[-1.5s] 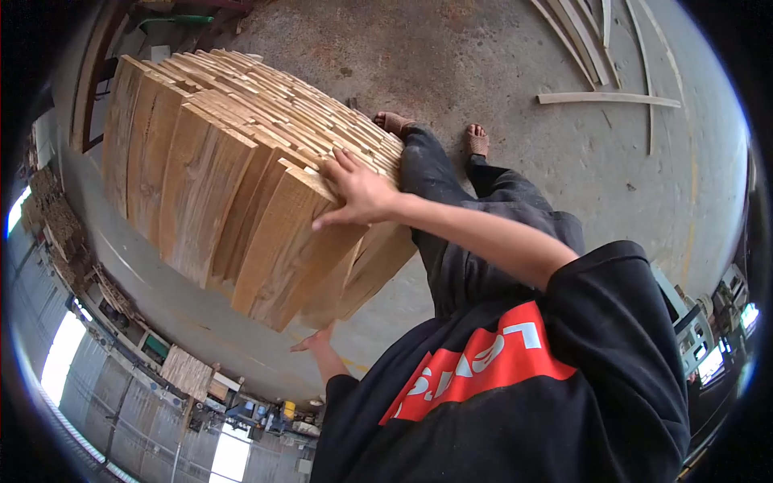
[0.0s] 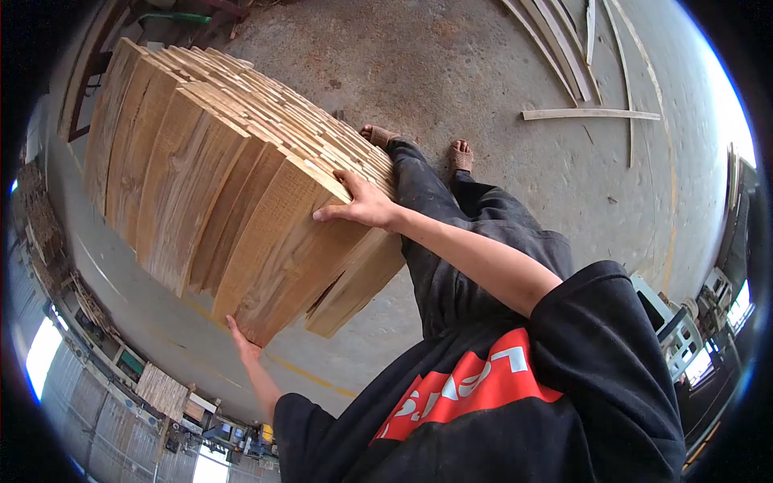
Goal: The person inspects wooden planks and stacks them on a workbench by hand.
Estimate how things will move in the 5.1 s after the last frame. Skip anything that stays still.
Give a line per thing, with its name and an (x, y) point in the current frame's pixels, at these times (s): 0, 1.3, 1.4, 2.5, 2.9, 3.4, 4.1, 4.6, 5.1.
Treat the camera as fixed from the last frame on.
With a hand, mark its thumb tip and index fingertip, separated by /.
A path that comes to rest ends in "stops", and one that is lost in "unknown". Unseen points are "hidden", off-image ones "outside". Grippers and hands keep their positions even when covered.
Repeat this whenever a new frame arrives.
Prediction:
bundle of wooden planks: (287, 251) (302, 272) (299, 268) (335, 278) (327, 275) (334, 256) (330, 260) (396, 267) (341, 232)
left hand: (224, 313)/(237, 312) (217, 325)/(227, 321) (220, 325)/(228, 325) (256, 329)/(267, 319) (252, 330)/(266, 318) (289, 334)/(297, 317) (290, 336)/(299, 315) (362, 358)/(367, 334) (326, 357)/(324, 326)
right hand: (318, 216)/(338, 175) (336, 238)/(350, 190) (333, 228)/(352, 195) (389, 230)/(386, 196) (373, 209)/(375, 190) (341, 155)/(349, 156) (340, 155)/(346, 156) (425, 148)/(429, 154) (385, 72)/(375, 74)

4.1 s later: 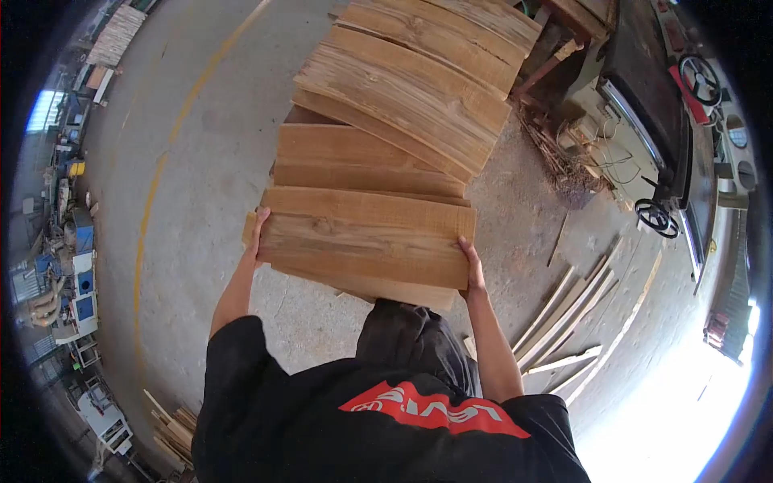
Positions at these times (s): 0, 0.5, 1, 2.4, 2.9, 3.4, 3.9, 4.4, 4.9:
bundle of wooden planks: (365, 239) (373, 296) (421, 256) (616, 28) outside outside outside outside hidden
brown knotted wooden plank: hidden hidden hidden hidden hidden hidden hidden outside (686, 67)
left hand: (265, 208)/(278, 208) (261, 287)/(281, 283) (280, 261)/(298, 246) outside outside outside outside outside (657, 95)/(653, 53)
right hand: (463, 238)/(450, 236) (473, 291)/(461, 292) (532, 267)/(519, 253) (668, 89)/(657, 89) outside outside outside outside/(602, 2) (665, 87)/(658, 83)

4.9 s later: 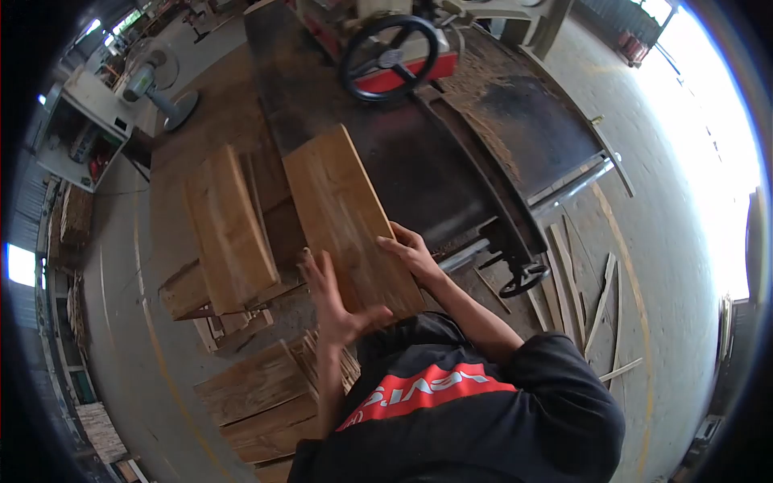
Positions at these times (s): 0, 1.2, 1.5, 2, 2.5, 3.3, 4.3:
brown knotted wooden plank: (350, 223) (448, 133) (431, 115) (405, 98) (409, 95) (409, 95) hidden
brown wooden plank: (230, 229) (230, 229) (230, 229) (230, 229) (235, 213) (368, 216) (436, 141)
left hand: (387, 311)/(323, 254) (459, 219)/(428, 180) (451, 195)/(416, 156) (428, 161)/(394, 127) (242, 218)/(200, 236) (427, 303)/(354, 246) (462, 217)/(425, 174)
right hand: (380, 239)/(374, 230) (452, 191)/(451, 173) (439, 163)/(436, 151) (417, 129)/(417, 127) (331, 188)/(333, 184) (397, 217)/(396, 202) (454, 180)/(453, 170)

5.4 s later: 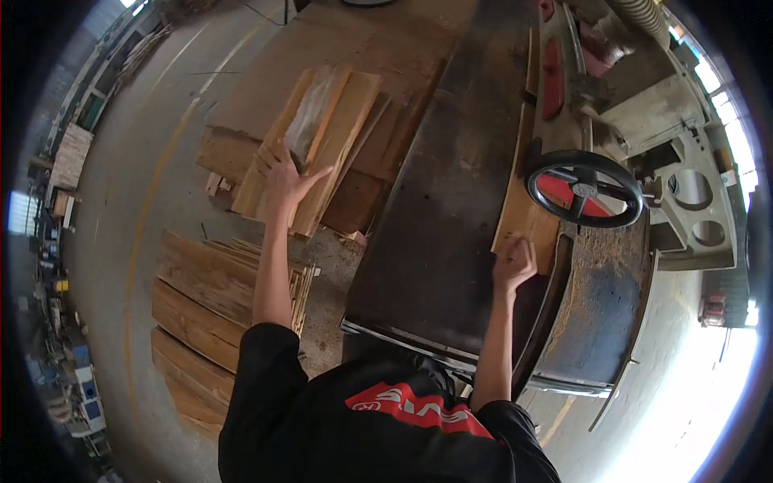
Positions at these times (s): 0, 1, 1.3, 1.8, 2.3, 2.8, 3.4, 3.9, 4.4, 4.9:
brown wooden plank: (529, 205) (564, 280) hidden hidden hidden hidden hidden hidden hidden hidden
pale-edged wooden plank: (312, 139) (401, 310) (468, 372) (506, 328) (528, 271) (524, 231) (537, 221) (537, 221) hidden hidden
narrow yellowish wooden plank: hidden (316, 157) (316, 157) (316, 157) (316, 157) (316, 157) (353, 201) (458, 342) (510, 302) (523, 264)
left hand: (333, 169)/(285, 139) (326, 303)/(342, 294) (432, 387)/(433, 354) (453, 375)/(472, 336) (486, 318)/(502, 269) (421, 199)/(389, 153) (346, 242)/(347, 219) (426, 351)/(423, 329) (491, 319)/(489, 292) (499, 269)/(498, 231)
right hand: (516, 233)/(511, 238) (408, 381)/(424, 345) (451, 398)/(474, 379) (473, 371)/(461, 364) (506, 312)/(492, 316) (520, 278)/(510, 283) (459, 300)/(447, 297) (444, 406)/(467, 379) (471, 363)/(465, 362) (504, 317)/(492, 318)

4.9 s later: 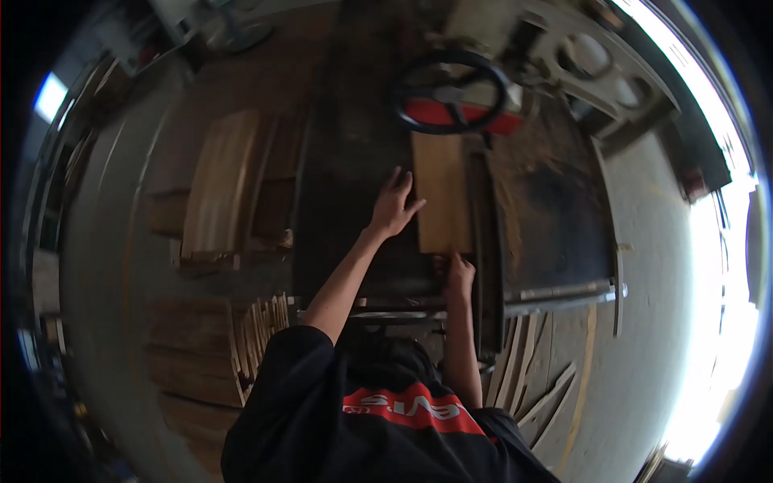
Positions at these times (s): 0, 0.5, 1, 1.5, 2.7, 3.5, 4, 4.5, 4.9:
narrow yellowish wooden plank: (442, 187) (436, 165) (424, 144) (424, 144) hidden hidden hidden hidden hidden
wide light wooden plank: (221, 184) (219, 178) (223, 177) (222, 157) (435, 239) (421, 162) (417, 142) (424, 135) (424, 135)
bark-edged wooden plank: hidden (239, 185) (239, 185) (239, 185) (239, 185) (239, 185) (240, 178) (297, 216) (423, 282)
left hand: (422, 201)/(405, 169) (226, 190)/(183, 189) (209, 189)/(208, 197) (227, 190)/(223, 180) (418, 325)/(399, 271) (406, 227)/(385, 170) (257, 209)/(218, 188) (250, 260)/(283, 232) (363, 291)/(379, 282)
right hand: (453, 246)/(442, 252) (458, 211)/(451, 223) (364, 189)/(365, 199) (258, 219)/(248, 171) (448, 316)/(437, 324) (459, 218)/(452, 229) (459, 190)/(450, 193) (364, 290)/(371, 270) (424, 339)/(452, 310)

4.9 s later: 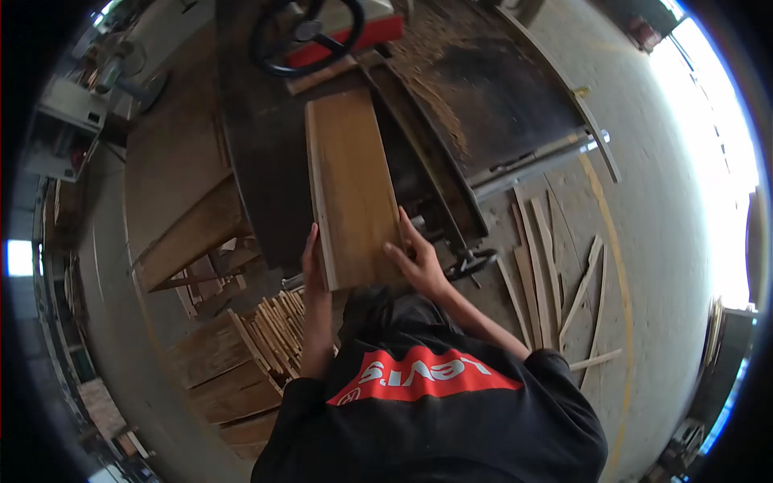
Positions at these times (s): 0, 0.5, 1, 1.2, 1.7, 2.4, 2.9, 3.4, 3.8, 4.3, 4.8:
bark-edged wooden plank: (355, 191) (380, 158) (356, 103) (339, 90) (294, 100) (288, 119) hidden hidden hidden hidden hidden
wide grey-grained wooden plank: hidden hidden hidden hidden hidden (274, 438) (274, 438) (270, 438) (269, 432) (288, 445) (294, 445)
golden-brown wooden plank: hidden hidden hidden hidden hidden (307, 462) (307, 462) (302, 458) (300, 454) (309, 457) outside
left hand: (311, 229)/(332, 217) (397, 242)/(361, 196) (370, 170)/(333, 129) (359, 154)/(321, 116) (323, 140)/(268, 109) (357, 366)/(365, 371) (351, 459)/(358, 459) (302, 465)/(313, 459) (302, 456)/(312, 452) (320, 460)/(325, 453) outside
right hand: (387, 247)/(405, 207) (425, 225)/(418, 223) (386, 158)/(382, 173) (377, 136)/(378, 150) (375, 107)/(376, 117) (281, 211)/(284, 214) (317, 328)/(316, 317) (304, 425)/(309, 417) (298, 423)/(304, 413) (323, 437)/(327, 429) (332, 433)/(330, 420)

